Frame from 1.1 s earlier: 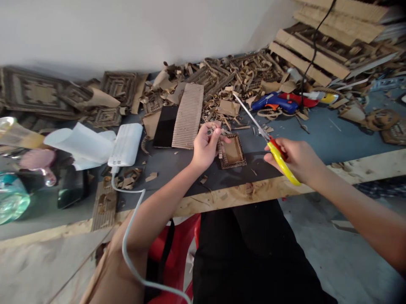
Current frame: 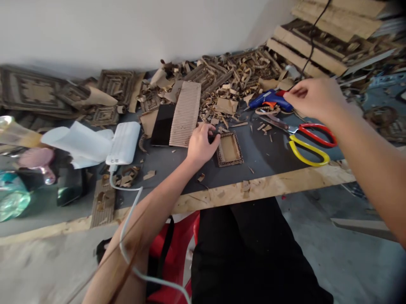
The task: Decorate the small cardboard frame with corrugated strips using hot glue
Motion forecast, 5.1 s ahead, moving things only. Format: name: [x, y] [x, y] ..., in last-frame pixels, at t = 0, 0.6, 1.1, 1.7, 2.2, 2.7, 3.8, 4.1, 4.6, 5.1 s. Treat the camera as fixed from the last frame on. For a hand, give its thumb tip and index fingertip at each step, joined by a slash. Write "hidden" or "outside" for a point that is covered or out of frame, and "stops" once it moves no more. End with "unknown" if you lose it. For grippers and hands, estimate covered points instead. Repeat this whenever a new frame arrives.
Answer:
blue hot glue gun: [269, 99] [269, 75] [255, 100] [250, 108] [251, 110] [253, 109] [253, 104] [252, 109] [250, 118] [249, 124]
small cardboard frame: [229, 149] [229, 149] [229, 149] [229, 149] [229, 149] [229, 149] [229, 149] [229, 149] [229, 149] [232, 142]
left hand: [218, 136]/[216, 132] [225, 136]/[221, 127] [221, 171]/[227, 127] [222, 166]/[229, 128] [220, 163]/[230, 130] [220, 162]/[229, 132] [222, 163]/[226, 133] [224, 164]/[226, 132] [224, 164]/[226, 132] [225, 166]/[225, 128]
right hand: [285, 98]/[294, 97] [268, 82]/[280, 90] [252, 102]/[254, 89] [257, 109]/[247, 98] [258, 106]/[246, 100] [259, 105]/[247, 100] [256, 110]/[248, 90] [254, 109]/[243, 94] [254, 115]/[241, 102] [250, 123]/[241, 116]

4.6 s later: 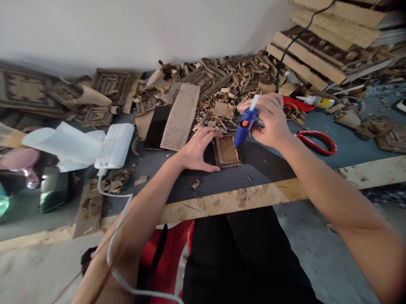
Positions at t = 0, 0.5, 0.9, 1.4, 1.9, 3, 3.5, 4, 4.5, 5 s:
blue hot glue gun: [246, 125] [245, 131] [246, 130] [249, 129] [252, 126] [248, 122] [258, 111] [262, 97] [263, 103] [270, 107]
small cardboard frame: [227, 150] [227, 149] [228, 146] [229, 143] [230, 142] [230, 144] [231, 144] [229, 146] stops
left hand: [220, 171]/[223, 137] [220, 172]/[222, 133] [222, 167]/[221, 130] [221, 165]/[220, 131] [221, 163]/[220, 135] [221, 163]/[221, 136] [221, 164]/[221, 137] [220, 165]/[221, 133] [223, 172]/[224, 129] [207, 138]/[215, 121]
right hand: [251, 121]/[237, 107] [246, 128]/[238, 121] [247, 125]/[236, 123] [247, 123]/[237, 118] [253, 118]/[240, 114] [248, 121]/[240, 104] [255, 115]/[252, 91] [256, 108]/[263, 88] [254, 106]/[270, 98] [250, 108]/[247, 96]

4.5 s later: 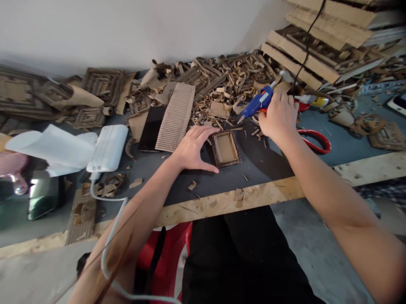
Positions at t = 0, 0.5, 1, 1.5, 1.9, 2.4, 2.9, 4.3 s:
blue hot glue gun: [259, 102] [267, 108] stops
small cardboard frame: [226, 149] [226, 149] [226, 149] [222, 148] [220, 150] [230, 162] [230, 147] [228, 150]
thin corrugated cardboard strip: hidden hidden [215, 130] [237, 133] [235, 132] [247, 136] [249, 133] [231, 155]
left hand: [219, 173]/[220, 129] [203, 139]/[210, 122] [221, 162]/[207, 114] [222, 175]/[215, 115] [207, 161]/[221, 127] [215, 167]/[228, 133] [227, 166]/[218, 132] [223, 167]/[216, 125]
right hand: [250, 106]/[266, 98] [245, 108]/[242, 96] [227, 132]/[221, 128] [246, 141]/[245, 135] [246, 139]/[245, 134] [254, 137]/[249, 139] [254, 128]/[258, 137] [226, 135]/[235, 143]

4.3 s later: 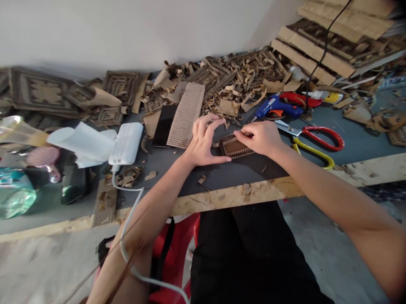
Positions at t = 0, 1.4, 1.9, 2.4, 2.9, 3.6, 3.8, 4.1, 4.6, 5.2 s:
thin corrugated cardboard strip: hidden hidden [243, 131] [237, 137] stops
left hand: [232, 163]/[225, 123] [224, 157]/[224, 142] [224, 157]/[226, 143] [228, 163]/[230, 129] [229, 162]/[231, 129] [231, 168]/[230, 130] [232, 165]/[228, 127] [237, 164]/[231, 130] [235, 159]/[232, 132] [234, 158]/[234, 128]
right hand: [235, 133]/[243, 140] [234, 134]/[244, 138] [252, 120]/[245, 122] [249, 133]/[242, 135] [245, 138]/[241, 137] [248, 131]/[242, 127] [267, 117]/[263, 119] [296, 148]/[308, 138] unknown

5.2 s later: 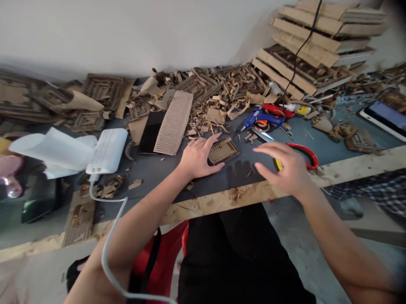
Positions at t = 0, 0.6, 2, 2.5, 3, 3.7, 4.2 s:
left hand: [222, 163]/[220, 134] [222, 164]/[219, 134] [225, 168]/[223, 136] [224, 168]/[224, 136] [223, 168]/[223, 134] [226, 172]/[220, 140] [222, 171]/[220, 138]
right hand: [260, 161]/[256, 150] [229, 161]/[222, 147] [232, 160]/[227, 153] [230, 162]/[225, 156] [230, 161]/[226, 153] [228, 162]/[223, 151] [224, 165]/[217, 154]

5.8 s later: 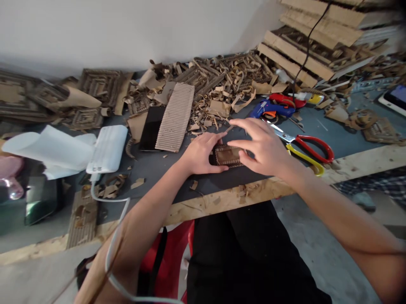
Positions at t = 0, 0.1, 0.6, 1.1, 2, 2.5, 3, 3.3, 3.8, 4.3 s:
small cardboard frame: [228, 155] [229, 152] [221, 137] [219, 143] [217, 148] [214, 155] [214, 153] [215, 152] [217, 148] [223, 156]
thin corrugated cardboard strip: [230, 160] [231, 158] [226, 154] [221, 151] [219, 156] [214, 162] [215, 160] [215, 158] [217, 155] hidden
thin corrugated cardboard strip: [225, 149] [230, 144] [219, 129] [218, 136] [217, 138] [213, 142] [213, 140] [212, 141] [213, 138] [219, 143]
left hand: [227, 168]/[227, 135] [228, 165]/[225, 132] [222, 149]/[214, 123] [215, 138]/[214, 128] [217, 140]/[214, 136] [221, 143]/[217, 146] [220, 141]/[216, 139] [218, 142]/[218, 139] [217, 140]/[216, 137] [224, 142]/[223, 138]
right hand: [239, 152]/[228, 148] [246, 151]/[234, 146] [233, 144]/[238, 125] [231, 141]/[228, 131] [224, 148]/[234, 151] [225, 151]/[231, 152] [224, 148]/[229, 150] [221, 152]/[229, 153] [224, 147]/[225, 143] [232, 142]/[225, 138]

